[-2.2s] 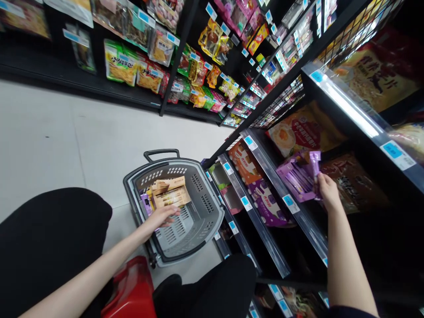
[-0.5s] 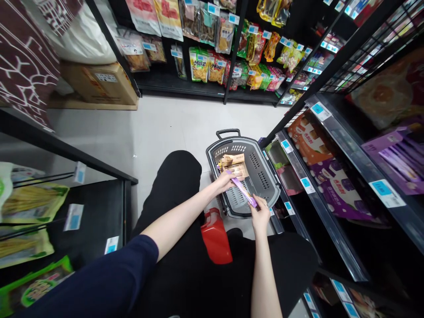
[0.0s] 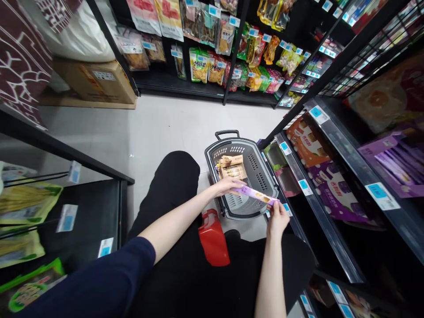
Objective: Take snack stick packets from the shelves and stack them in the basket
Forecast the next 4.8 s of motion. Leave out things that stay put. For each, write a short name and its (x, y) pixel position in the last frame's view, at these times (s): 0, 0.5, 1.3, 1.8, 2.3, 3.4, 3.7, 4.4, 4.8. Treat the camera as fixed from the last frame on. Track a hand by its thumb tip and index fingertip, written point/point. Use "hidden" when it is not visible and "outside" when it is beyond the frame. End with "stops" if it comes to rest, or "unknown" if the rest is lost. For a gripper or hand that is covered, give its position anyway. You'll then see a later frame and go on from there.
purple snack stick packet: (255, 194) (257, 211) (251, 193) (251, 195) (251, 194) (245, 196) (231, 182) hidden hidden
left hand: (244, 187)/(246, 185) (250, 220)/(253, 215) (245, 179)/(245, 180) (242, 184)/(244, 182) (242, 182)/(241, 178) (235, 175)/(237, 166) (221, 162)/(222, 157) (231, 163)/(232, 162) (231, 165)/(233, 164)
right hand: (276, 201)/(274, 198) (272, 198)/(270, 197) (262, 206)/(263, 206) (265, 208)/(268, 205) (262, 208)/(265, 205) (257, 209)/(256, 207) (242, 192)/(239, 190) (356, 156)/(352, 156) (381, 164)/(384, 162)

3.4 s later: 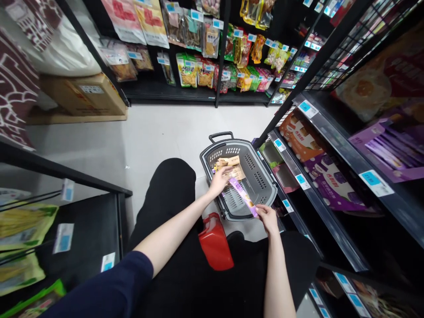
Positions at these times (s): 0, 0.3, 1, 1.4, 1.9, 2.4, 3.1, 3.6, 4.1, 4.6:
purple snack stick packet: (243, 196) (229, 184) hidden hidden hidden hidden hidden hidden hidden hidden
purple snack stick packet: hidden hidden hidden hidden (411, 128) (278, 184) (234, 196) (234, 191) (238, 190) (241, 200)
left hand: (231, 176)/(233, 167) (216, 165)/(216, 160) (226, 165)/(227, 164) (227, 167)/(228, 165) (228, 168)/(228, 166) (240, 175)/(246, 178) (237, 176)/(241, 179) (231, 169)/(236, 171) (239, 181)/(240, 177) (248, 192)/(248, 193)
right hand: (256, 208)/(255, 207) (240, 193)/(237, 191) (347, 147)/(343, 147) (372, 152)/(375, 150) (412, 132)/(405, 138) (278, 176)/(273, 178) (230, 206)/(230, 207) (237, 206)/(235, 208) (244, 202)/(245, 195) (237, 201)/(236, 203)

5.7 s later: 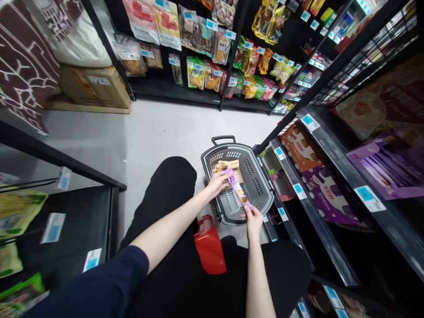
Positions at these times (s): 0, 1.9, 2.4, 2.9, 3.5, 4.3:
left hand: (233, 174)/(234, 174) (237, 180)/(237, 180) (214, 165)/(214, 162) (221, 168)/(223, 167) (227, 171)/(229, 171) (235, 174)/(237, 175)

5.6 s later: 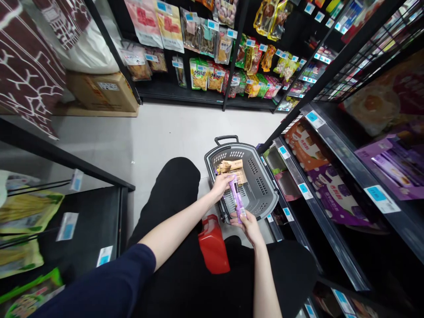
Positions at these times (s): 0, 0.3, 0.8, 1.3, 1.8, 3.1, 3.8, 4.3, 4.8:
purple snack stick packet: (237, 198) (240, 197) (241, 210) (240, 201) (240, 193) (241, 196) (240, 192) (238, 198) hidden
left hand: (235, 176)/(235, 175) (237, 176)/(237, 176) (249, 196)/(254, 195) (244, 184)/(249, 185) (237, 175)/(239, 173) (235, 170)/(243, 169) (237, 176)/(243, 175) (218, 164)/(218, 162) (220, 165)/(223, 165)
right hand: (240, 214)/(235, 210) (246, 213)/(243, 204) (239, 209)/(237, 211) (240, 211)/(237, 211) (246, 211)/(243, 209) (250, 209)/(250, 204) (244, 210)/(244, 206) (246, 212)/(244, 210) (251, 190)/(248, 189)

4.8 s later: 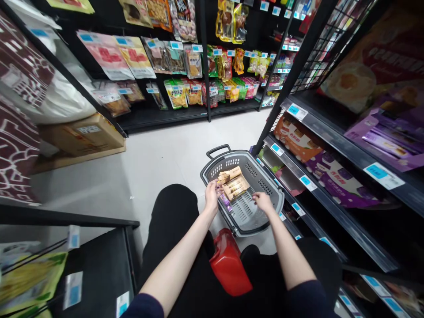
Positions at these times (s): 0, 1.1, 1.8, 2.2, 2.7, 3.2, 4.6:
purple snack stick packet: hidden outside (255, 225) (249, 223) (241, 212) (243, 202) (237, 209)
left hand: (216, 182)/(220, 181) (232, 184)/(235, 183) (256, 216)/(255, 216) (255, 213)/(252, 215) (238, 192)/(238, 190) (253, 208)/(251, 203) (231, 186)/(232, 188)
right hand: (255, 197)/(252, 197) (349, 158)/(354, 153) (253, 216)/(247, 221) (248, 220)/(247, 222) (243, 225)/(243, 224) (249, 218)/(248, 220) (245, 224)/(244, 211)

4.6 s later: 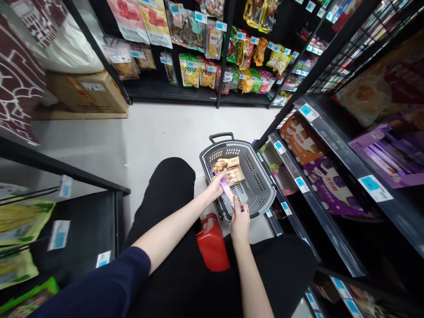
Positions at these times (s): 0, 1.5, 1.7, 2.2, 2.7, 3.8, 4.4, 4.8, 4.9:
purple snack stick packet: (229, 193) (230, 185) (229, 195) (243, 189) (234, 190) hidden hidden hidden hidden
left hand: (228, 171)/(228, 172) (224, 165)/(225, 164) (228, 168)/(229, 169) (247, 203)/(247, 199) (232, 173)/(231, 172) (215, 164)/(217, 162) (227, 167)/(228, 166) stops
right hand: (235, 208)/(236, 197) (247, 204)/(242, 206) (235, 205)/(227, 208) (237, 204)/(236, 203) (232, 206)/(233, 209) (250, 188)/(250, 187) (396, 155)/(396, 151) (388, 153)/(391, 150) (411, 146)/(412, 147)

